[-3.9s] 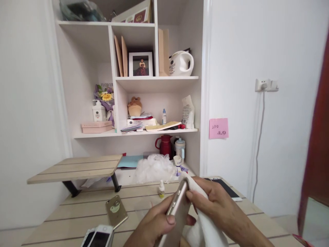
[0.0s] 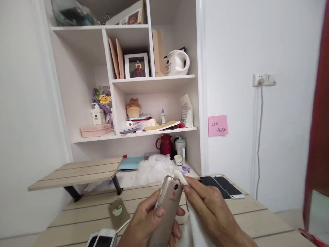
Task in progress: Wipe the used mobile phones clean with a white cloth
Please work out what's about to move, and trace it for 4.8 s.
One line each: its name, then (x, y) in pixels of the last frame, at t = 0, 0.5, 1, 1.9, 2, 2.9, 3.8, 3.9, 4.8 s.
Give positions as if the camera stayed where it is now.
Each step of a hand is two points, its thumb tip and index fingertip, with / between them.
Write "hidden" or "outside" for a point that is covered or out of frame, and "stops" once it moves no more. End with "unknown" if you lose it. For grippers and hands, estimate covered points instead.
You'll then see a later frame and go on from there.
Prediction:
gold keypad mobile phone: (166, 211) (164, 213) (165, 214) (161, 209) (162, 209) (174, 202) (174, 201) (169, 201) (176, 199)
white cloth: (194, 223) (195, 223) (197, 225) (185, 223) (185, 223) (189, 217) (189, 222) (181, 201) (190, 221)
left hand: (164, 207)/(177, 194) (150, 188)/(186, 223) (153, 190)/(187, 223) (151, 190)/(170, 206) (153, 191)/(170, 206) (170, 208)/(179, 192) (171, 214)/(173, 187) (171, 211)/(173, 186) (171, 219)/(176, 189)
right hand: (185, 187)/(177, 192) (187, 188)/(180, 197) (189, 184)/(186, 204) (179, 193)/(180, 216) (179, 192)/(180, 216) (186, 192)/(178, 179) (189, 200)/(177, 179) (187, 209)/(174, 189) (193, 196)/(181, 173)

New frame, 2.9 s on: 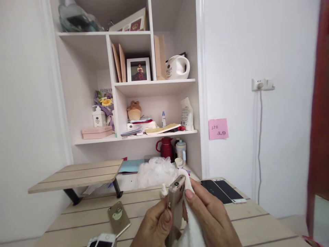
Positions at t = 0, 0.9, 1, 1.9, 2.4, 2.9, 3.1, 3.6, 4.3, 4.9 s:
gold keypad mobile phone: (176, 206) (176, 205) (171, 204) (178, 203) (163, 198) (173, 204) (160, 198) (149, 194) (147, 199) (155, 213)
white cloth: (191, 221) (192, 225) (183, 205) (193, 225) (181, 220) (191, 222) (178, 223) (171, 211) (170, 203) (165, 205)
left hand: (173, 212)/(181, 195) (173, 217)/(175, 190) (174, 214)/(175, 189) (173, 223)/(178, 192) (156, 205)/(165, 188) (169, 209)/(182, 199) (151, 197)/(165, 184) (132, 187)/(156, 182) (138, 183)/(158, 187) (148, 189)/(169, 199)
right hand: (189, 195)/(180, 182) (192, 204)/(180, 182) (190, 213)/(177, 192) (195, 199)/(183, 176) (179, 223)/(174, 207) (185, 211)/(177, 196) (179, 227)/(172, 209) (172, 217)/(160, 208) (175, 216)/(163, 192) (171, 220)/(158, 201)

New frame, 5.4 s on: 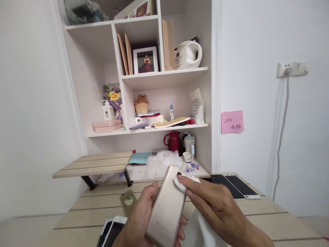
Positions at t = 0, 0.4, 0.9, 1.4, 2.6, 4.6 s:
gold keypad mobile phone: (168, 207) (160, 193) (163, 193) (170, 197) (160, 190) (170, 206)
white cloth: (203, 223) (164, 225) (168, 222) (173, 209) hidden (176, 207)
left hand: (159, 183)/(184, 201) (153, 178)/(170, 184) (157, 179)/(173, 186) (163, 184)/(176, 190) (153, 176)/(170, 182) (162, 183)/(175, 190)
right hand: (193, 196)/(179, 181) (175, 233)/(160, 220) (178, 229)/(162, 219) (180, 222)/(166, 212) unknown

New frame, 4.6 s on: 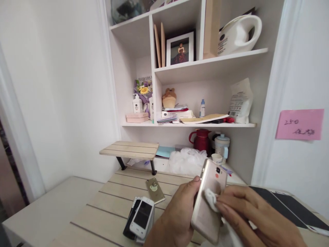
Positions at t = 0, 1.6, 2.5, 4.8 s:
gold keypad mobile phone: (208, 201) (198, 191) (211, 208) (183, 181)
white cloth: (215, 204) hidden (214, 186) hidden
left hand: (198, 177)/(213, 187) (191, 175)/(202, 177) (202, 186)/(211, 184) (176, 169)/(188, 167)

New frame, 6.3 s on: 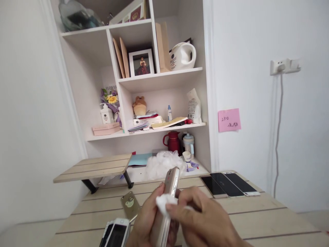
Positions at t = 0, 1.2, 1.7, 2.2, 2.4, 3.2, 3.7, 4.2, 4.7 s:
gold keypad mobile phone: (166, 209) (171, 202) (173, 206) (174, 208) (175, 210) (182, 210) (183, 197) (183, 198) (186, 198)
white cloth: (166, 204) (176, 183) (186, 173) (199, 222) (205, 232) (202, 224) (201, 220) (200, 219) (205, 216)
left hand: (164, 186)/(175, 209) (159, 182)/(185, 194) (163, 183)/(190, 205) (166, 186)/(190, 197) (167, 187)/(192, 202) (180, 196)/(190, 201) (186, 204)/(189, 183) (187, 210)/(186, 181) (191, 219)/(176, 176)
right hand: (183, 211)/(173, 208) (192, 194)/(176, 183) (196, 183)/(184, 171) (195, 182)/(186, 172) (195, 181)/(187, 173) (196, 186)/(184, 177) (201, 192)/(189, 180) (202, 191)/(189, 179) (205, 187)/(193, 177)

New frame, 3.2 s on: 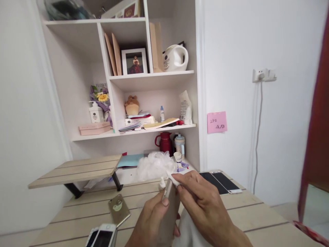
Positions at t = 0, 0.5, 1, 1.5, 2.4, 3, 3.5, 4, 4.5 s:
gold keypad mobile phone: (170, 213) (171, 199) (171, 200) (173, 200) (165, 197) (159, 213) (164, 217) (149, 203) (142, 195)
white cloth: (188, 226) (187, 222) (186, 221) (191, 218) (180, 223) (156, 199) (179, 231) (164, 226) (151, 221)
left hand: (168, 198)/(178, 202) (173, 206)/(177, 184) (174, 212)/(174, 182) (177, 222)/(165, 178) (176, 204)/(166, 179) (161, 189)/(168, 203) (163, 189)/(167, 196) (147, 183)/(153, 185) (131, 181)/(147, 177)
right hand: (184, 187)/(172, 179) (188, 193)/(177, 181) (189, 192)/(177, 181) (192, 188)/(181, 178) (186, 193)/(172, 180) (169, 212)/(155, 205) (180, 195)/(166, 184) unknown

